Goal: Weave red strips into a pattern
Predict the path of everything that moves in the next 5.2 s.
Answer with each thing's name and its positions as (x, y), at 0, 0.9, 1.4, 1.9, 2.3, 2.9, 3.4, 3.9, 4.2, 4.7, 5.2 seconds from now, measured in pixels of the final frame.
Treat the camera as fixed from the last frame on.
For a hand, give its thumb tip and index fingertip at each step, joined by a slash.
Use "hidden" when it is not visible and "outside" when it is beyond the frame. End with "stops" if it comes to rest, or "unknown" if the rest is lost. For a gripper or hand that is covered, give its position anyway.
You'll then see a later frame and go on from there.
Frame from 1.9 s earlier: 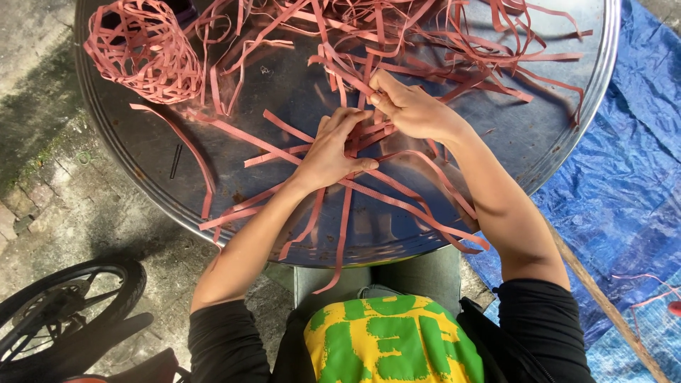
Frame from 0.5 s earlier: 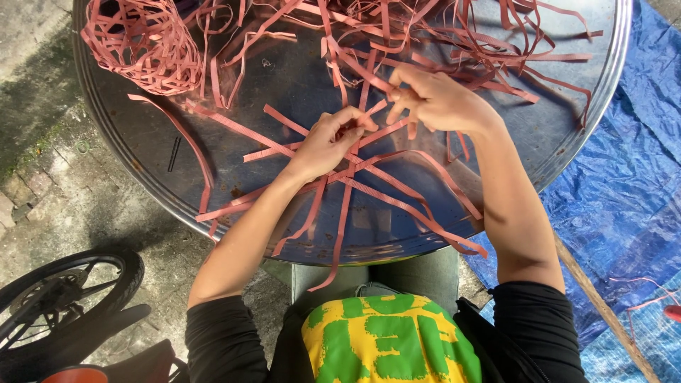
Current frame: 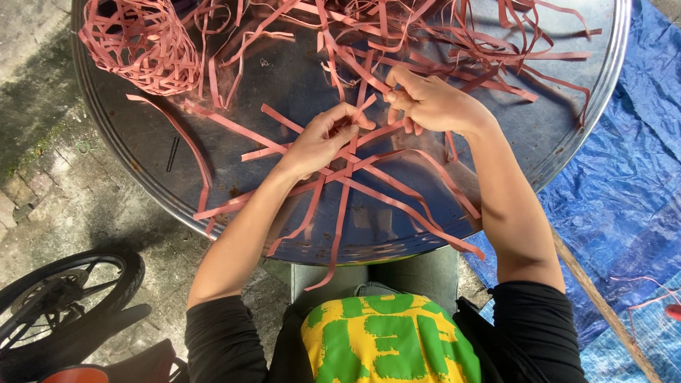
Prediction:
woven lattice of red strips: (338, 163) (336, 164) (336, 164) (334, 165) (336, 165) (335, 164) (330, 164) (336, 163) (342, 163) (344, 165) (347, 152)
single red strip: (392, 95) (385, 96) (380, 97) (493, 18) (400, 91) (387, 123) (381, 134) (379, 142) (381, 144) (385, 150) (384, 132)
left hand: (357, 126)/(366, 128) (361, 130)/(369, 132) (363, 142)/(361, 137) (355, 147)/(347, 141) (360, 148)/(351, 146) (363, 141)/(364, 129) (332, 181)/(349, 103) (333, 179)/(349, 125) (338, 179)/(342, 140) (347, 182)/(344, 132) (348, 162)/(340, 116)
right hand: (390, 95)/(395, 101) (385, 99)/(387, 101) (381, 101)/(380, 98) (503, 7)/outside (407, 84)/(388, 79) (384, 123)/(385, 127) (387, 130)/(387, 130) (384, 130)/(378, 134) (381, 135)/(380, 138) (387, 153)/(382, 138) (468, 71)/(484, 55)

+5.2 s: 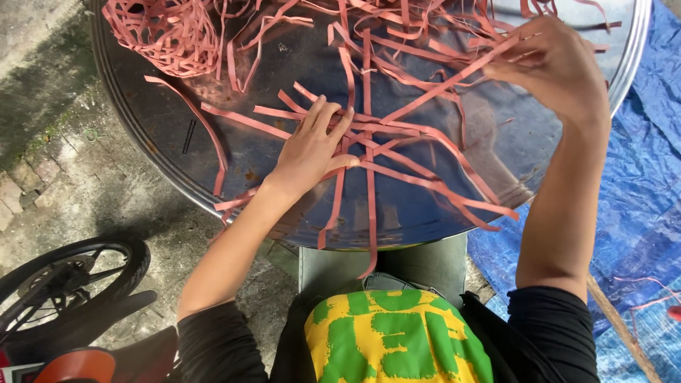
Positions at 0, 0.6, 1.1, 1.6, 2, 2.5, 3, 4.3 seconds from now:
woven lattice of red strips: (356, 149) (354, 137) (361, 148) (364, 150) (368, 149) (366, 143) stops
single red strip: (394, 130) (386, 105) (400, 108) (400, 108) hidden hidden hidden hidden
tangled pile of loose red strips: (452, 28) (452, 28) (459, 21) outside stops
left hand: (357, 160)/(349, 112) (360, 153)/(337, 99) (362, 169)/(345, 110) (366, 172)/(346, 112) (370, 155)/(350, 115) (358, 138)/(357, 113) (362, 127)/(360, 114) (364, 111)/(362, 122)
right hand: (483, 70)/(499, 54) (381, 106)/(379, 98) (405, 57)/(390, 37) (398, 24)/(376, 2) (388, 133)/(394, 129) (373, 134)/(378, 118) (384, 116)/(391, 116) (385, 129)/(402, 118)

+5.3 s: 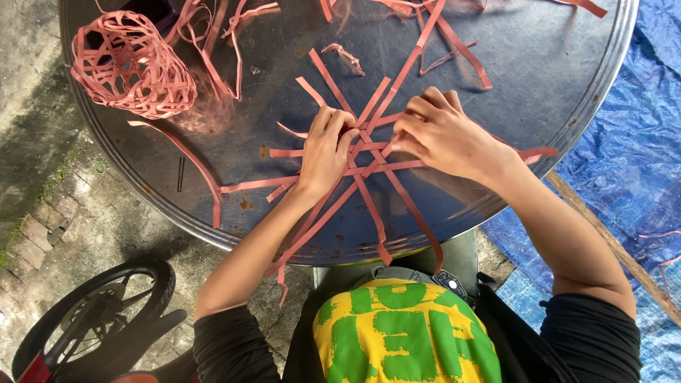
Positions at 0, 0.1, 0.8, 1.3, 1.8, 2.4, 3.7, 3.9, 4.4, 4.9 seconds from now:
woven lattice of red strips: (364, 157) (363, 159) (364, 160) (366, 155) (371, 153) (364, 156) (354, 146) (350, 145) (347, 157) (342, 160)
left hand: (358, 128)/(352, 129) (358, 128)/(352, 130) (358, 127)/(353, 125) (353, 119)/(351, 121) (349, 117)/(345, 119) (344, 119)/(346, 108) (333, 146)/(323, 118) (328, 153)/(312, 129) (337, 185)/(307, 156) (339, 174)/(333, 145)
right hand: (398, 145)/(406, 135) (396, 138)/(402, 135) (364, 145)/(366, 126) (368, 114)/(366, 114) (344, 99)/(346, 101) (370, 125)/(362, 102) (392, 181)/(391, 152) (386, 198)/(383, 181) (366, 170)/(354, 149) (363, 168)/(354, 142)

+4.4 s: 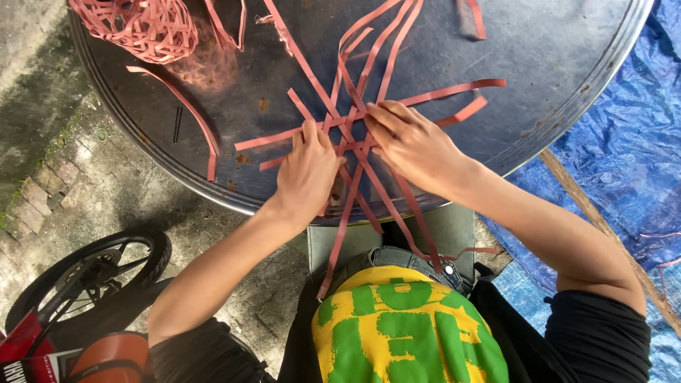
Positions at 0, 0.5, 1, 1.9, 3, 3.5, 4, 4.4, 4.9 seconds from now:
woven lattice of red strips: (358, 131) (345, 135) (341, 145) (348, 140) (367, 135) (357, 138) stops
single red strip: hidden hidden hidden hidden hidden hidden hidden (400, 118) (423, 116)
left hand: (344, 163)/(316, 130) (347, 150)/(343, 119) (345, 156)/(341, 132) (347, 153)/(341, 130) (356, 161)/(345, 128) unknown
right hand: (376, 147)/(366, 123) (373, 146)/(365, 118) (375, 151)/(368, 132) (366, 149)/(366, 132) (488, 7)/outside (451, 61)/(448, 43) (491, 18)/(496, 9) (399, 113)/(402, 110) (418, 107)/(411, 113)

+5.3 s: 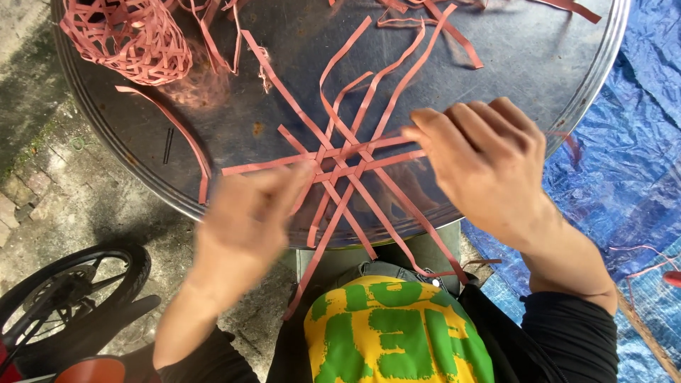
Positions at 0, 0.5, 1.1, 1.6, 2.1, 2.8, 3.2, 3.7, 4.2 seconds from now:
single red strip: (417, 130) (376, 65) (357, 96) (365, 93) (374, 98) (410, 90) (418, 75) (406, 67) (424, 56)
left hand: (284, 198)/(314, 162) (311, 112)/(311, 95) (337, 133)/(318, 92) (330, 127)/(332, 100) (340, 126)/(346, 110) (330, 135)/(343, 130) (333, 145)/(349, 138) (340, 148)/(354, 138) (338, 152)/(356, 140)
right hand: (419, 118)/(419, 137) (382, 71)/(378, 85) (354, 95)/(348, 108) (363, 98)/(361, 112) (371, 102)/(368, 116) (407, 86)/(405, 93) (415, 76)/(408, 81) (401, 64)/(401, 75) (421, 59)/(416, 63)

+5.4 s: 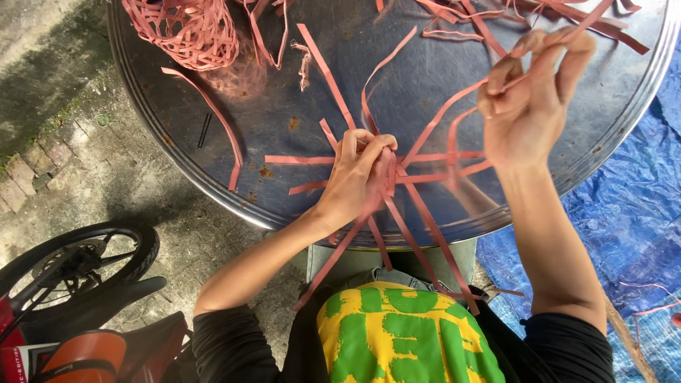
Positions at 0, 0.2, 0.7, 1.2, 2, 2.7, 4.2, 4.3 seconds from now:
woven lattice of red strips: (385, 168) (386, 168) (383, 167) (380, 167) (382, 171) (381, 175) (377, 180) (377, 181)
single red strip: (500, 89) (413, 129) (412, 126) (411, 127) (411, 141) (412, 140) (408, 146) (408, 147)
left hand: (384, 159)/(395, 143) (380, 165)/(396, 146) (350, 148)/(364, 129) (315, 133)/(327, 132) (321, 135)/(326, 139) (333, 171)/(336, 149) (361, 197)/(357, 154) (356, 195)/(355, 154)
right hand: (538, 52)/(536, 48) (422, 120)/(411, 120) (411, 130)/(407, 121) (410, 133)/(402, 128) (407, 142)/(400, 139) (392, 199)/(390, 151) (386, 196)/(389, 152) (383, 193)/(390, 153)

